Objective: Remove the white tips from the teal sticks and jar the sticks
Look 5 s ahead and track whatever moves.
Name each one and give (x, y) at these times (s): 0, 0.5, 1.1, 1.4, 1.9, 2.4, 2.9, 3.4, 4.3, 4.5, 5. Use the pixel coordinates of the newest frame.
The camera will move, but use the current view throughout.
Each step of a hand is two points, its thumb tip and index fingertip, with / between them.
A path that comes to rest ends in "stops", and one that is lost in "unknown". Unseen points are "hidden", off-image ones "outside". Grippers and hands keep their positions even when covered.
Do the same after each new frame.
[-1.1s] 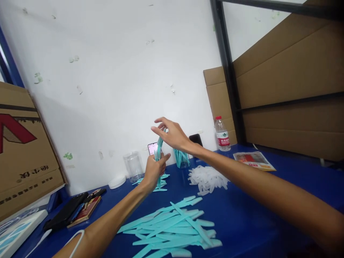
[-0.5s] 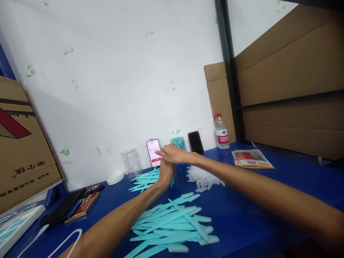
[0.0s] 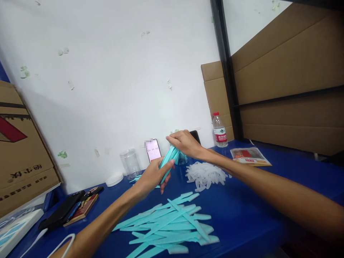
bunch of teal sticks: (168, 160) (163, 164) (162, 170) (169, 174) (172, 175) (167, 172) (168, 178) (169, 187) (153, 176) (157, 172) (150, 176)
handful of white tips: hidden hidden hidden hidden hidden hidden hidden hidden hidden (205, 136) (201, 148)
left hand: (177, 160)/(174, 167) (164, 169)/(167, 181) (163, 172)/(166, 185) (170, 177)/(166, 190) (170, 178)/(171, 192) (165, 175)/(163, 188) (171, 182)/(168, 192) (173, 177)/(177, 187) (158, 175)/(154, 190) (155, 176)/(152, 190) (147, 174)/(144, 176)
right hand: (168, 139)/(178, 147) (168, 139)/(167, 153) (161, 159)/(172, 165) (165, 153)/(175, 159) (169, 158)/(172, 162) (167, 146)/(168, 156) (161, 156)/(171, 166) (162, 154)/(176, 166) (198, 118)/(206, 134) (200, 123)/(209, 135) (194, 140)/(204, 150)

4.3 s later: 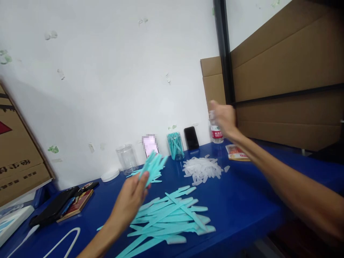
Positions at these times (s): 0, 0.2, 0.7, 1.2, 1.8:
handful of white tips: hidden (203, 131) (198, 143) hidden hidden
left hand: (157, 168)/(152, 183) (153, 169)/(150, 183) (144, 168)/(140, 171) (146, 170)/(143, 171) (149, 181)/(155, 160)
right hand: (197, 112)/(205, 129) (199, 118)/(207, 131) (192, 135)/(202, 145) (191, 153)/(194, 156) (192, 155)/(196, 158)

